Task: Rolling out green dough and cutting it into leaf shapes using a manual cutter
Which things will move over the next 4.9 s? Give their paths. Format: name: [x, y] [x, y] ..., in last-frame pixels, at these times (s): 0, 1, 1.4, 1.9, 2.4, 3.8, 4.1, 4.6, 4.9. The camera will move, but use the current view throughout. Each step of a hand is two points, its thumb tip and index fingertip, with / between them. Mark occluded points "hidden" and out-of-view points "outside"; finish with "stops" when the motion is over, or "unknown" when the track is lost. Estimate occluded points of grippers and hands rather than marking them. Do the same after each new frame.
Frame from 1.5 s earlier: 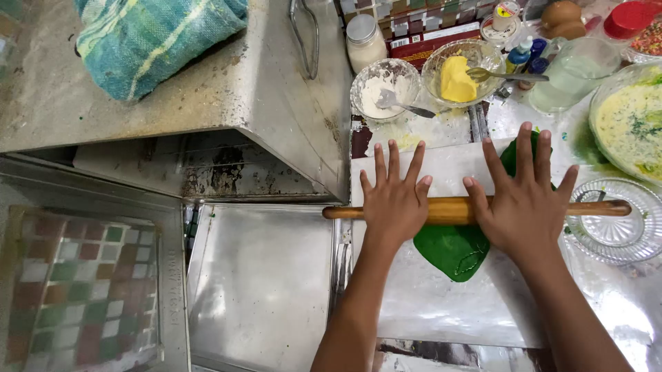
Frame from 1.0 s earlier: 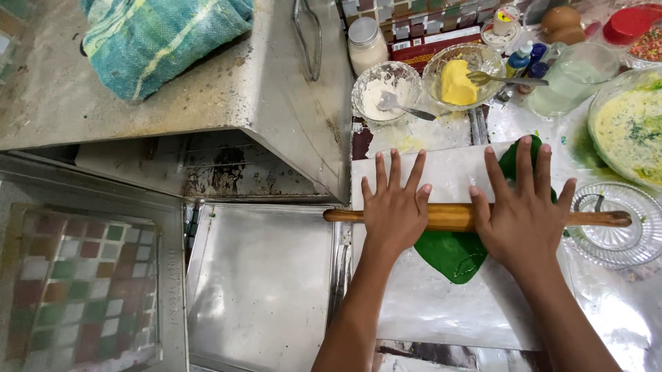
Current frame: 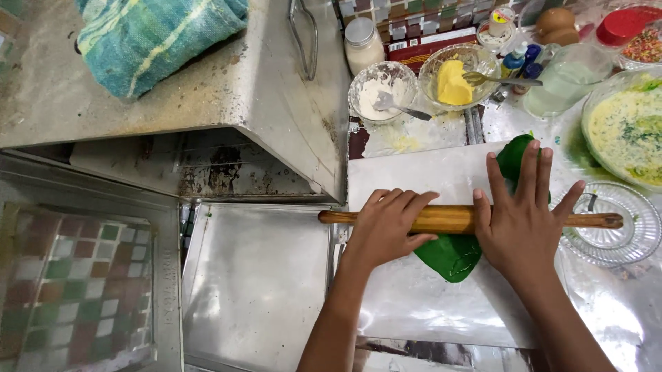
wooden rolling pin: [469, 219] [472, 262] [471, 264] [472, 265] [471, 279] [473, 281] [472, 280] [476, 270] [477, 228]
metal leaf-shaped cutter: [462, 265] [450, 198] [453, 191] [465, 183] [465, 215] [461, 225] [460, 224] [459, 239] [459, 239]
left hand: [436, 237]/[434, 195] [435, 275]/[438, 240] [435, 278]/[434, 243] [436, 278]/[435, 243] [435, 292]/[435, 256] [437, 294]/[440, 255] [437, 294]/[439, 256] [435, 284]/[437, 248] [438, 247]/[438, 210]
right hand: [480, 193]/[491, 155] [455, 206]/[453, 193] [459, 197]/[456, 189] [470, 191]/[472, 182] [464, 221]/[457, 210] [444, 246]/[448, 200] [451, 242]/[448, 197] [464, 226]/[469, 199] [490, 204]/[506, 223]

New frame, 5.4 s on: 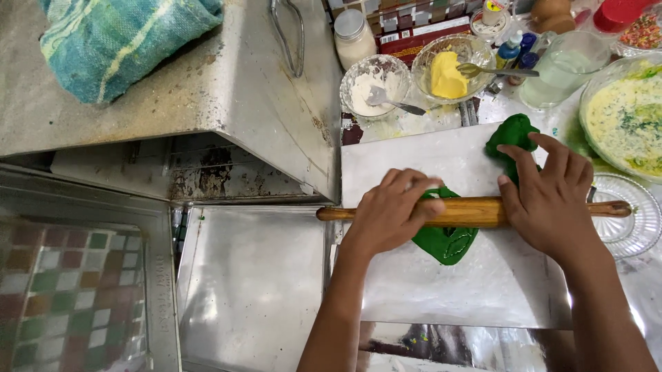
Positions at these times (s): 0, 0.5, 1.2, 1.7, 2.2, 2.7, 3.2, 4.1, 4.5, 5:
wooden rolling pin: [473, 212] [476, 219] [474, 215] [473, 226] [472, 209] [475, 229] [473, 213] [470, 213] [473, 235] [476, 239]
left hand: [439, 204]/[440, 187] [432, 199]/[424, 162] [424, 192]/[421, 158] [425, 208]/[422, 172] [422, 179]/[417, 147] [424, 213]/[420, 179] [421, 185]/[416, 151] [422, 183]/[413, 148] [429, 220]/[422, 184] [436, 250]/[435, 220]
right hand: [503, 180]/[505, 150] [498, 191]/[498, 156] [490, 184]/[505, 136] [506, 206]/[508, 157] [502, 174]/[503, 121] [496, 201]/[514, 155] [485, 174]/[505, 129] [479, 176]/[505, 126] [490, 210]/[509, 168] [496, 224]/[524, 179]

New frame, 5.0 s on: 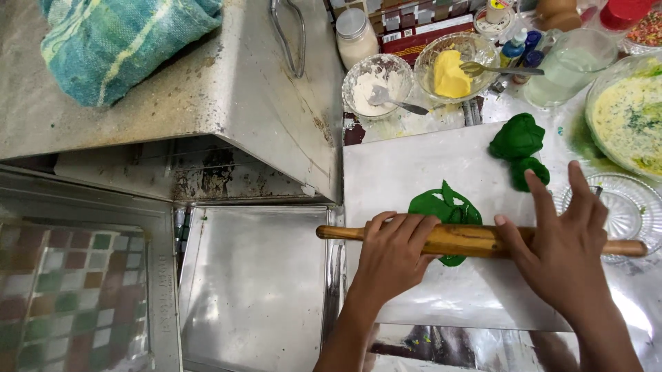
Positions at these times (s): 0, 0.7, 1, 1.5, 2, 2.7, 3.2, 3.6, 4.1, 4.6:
wooden rolling pin: [479, 241] [473, 279] [475, 275] stops
metal leaf-shaped cutter: [457, 240] [458, 232] [458, 225] [462, 214] [462, 214] [461, 218] [450, 233] stops
left hand: [438, 252]/[437, 222] [434, 290]/[431, 254] [438, 283]/[433, 250] [443, 283]/[438, 244] stops
right hand: [499, 225]/[528, 179] [454, 240]/[452, 208] [455, 234]/[455, 206] [463, 228]/[457, 186] [467, 229]/[462, 188] [462, 230]/[455, 206] [445, 236]/[448, 217] [449, 241]/[446, 222] stops

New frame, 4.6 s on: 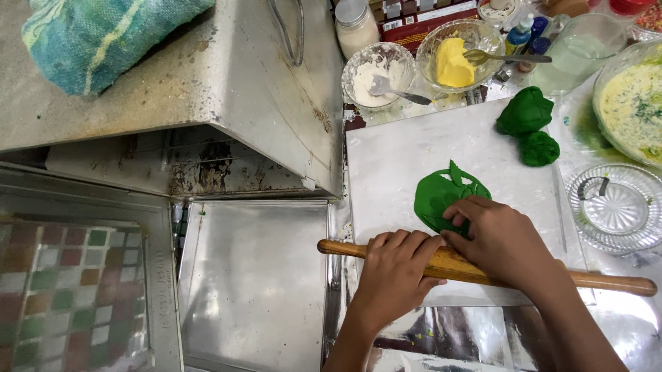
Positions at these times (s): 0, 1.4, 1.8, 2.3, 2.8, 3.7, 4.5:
wooden rolling pin: [484, 268] [477, 223] [476, 222] [477, 227] [478, 227] [476, 227] [471, 216]
left hand: [446, 280]/[440, 242] [441, 241]/[432, 206] [428, 198]/[408, 162] [428, 203]/[414, 162] [424, 199]/[413, 161] [424, 200]/[413, 162] [424, 179]/[413, 141]
right hand: [448, 237]/[451, 219] [490, 197]/[510, 212] [495, 201]/[479, 163] [471, 202]/[471, 158] [461, 205]/[469, 151] [461, 199]/[472, 145] [464, 177]/[483, 128]

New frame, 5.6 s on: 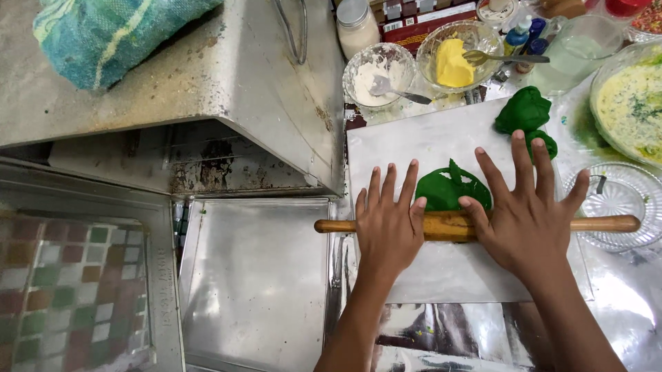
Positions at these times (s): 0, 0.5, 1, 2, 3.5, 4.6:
left hand: [423, 198]/[415, 163] [425, 195]/[416, 159] [424, 181]/[416, 145] [423, 192]/[414, 157] [420, 195]/[413, 158] [422, 183]/[412, 146]
right hand: [464, 200]/[480, 148] [462, 195]/[481, 144] [462, 178]/[482, 132] [463, 190]/[483, 139] [462, 194]/[483, 145] [460, 180]/[480, 132]

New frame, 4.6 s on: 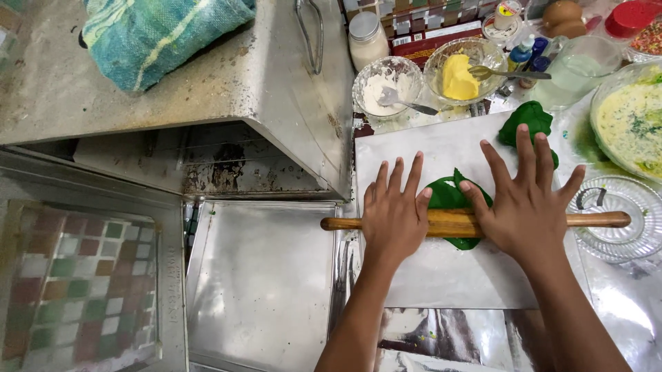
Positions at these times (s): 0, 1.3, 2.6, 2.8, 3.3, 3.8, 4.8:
left hand: [428, 189]/[419, 154] [427, 189]/[420, 154] [426, 188]/[418, 152] [425, 197]/[419, 161] [428, 189]/[419, 153] [426, 193]/[418, 158] [425, 202]/[418, 168]
right hand: [464, 187]/[484, 143] [465, 183]/[485, 143] [465, 181]/[484, 142] [464, 193]/[483, 152] [464, 182]/[484, 143] [464, 188]/[484, 146] [464, 197]/[483, 157]

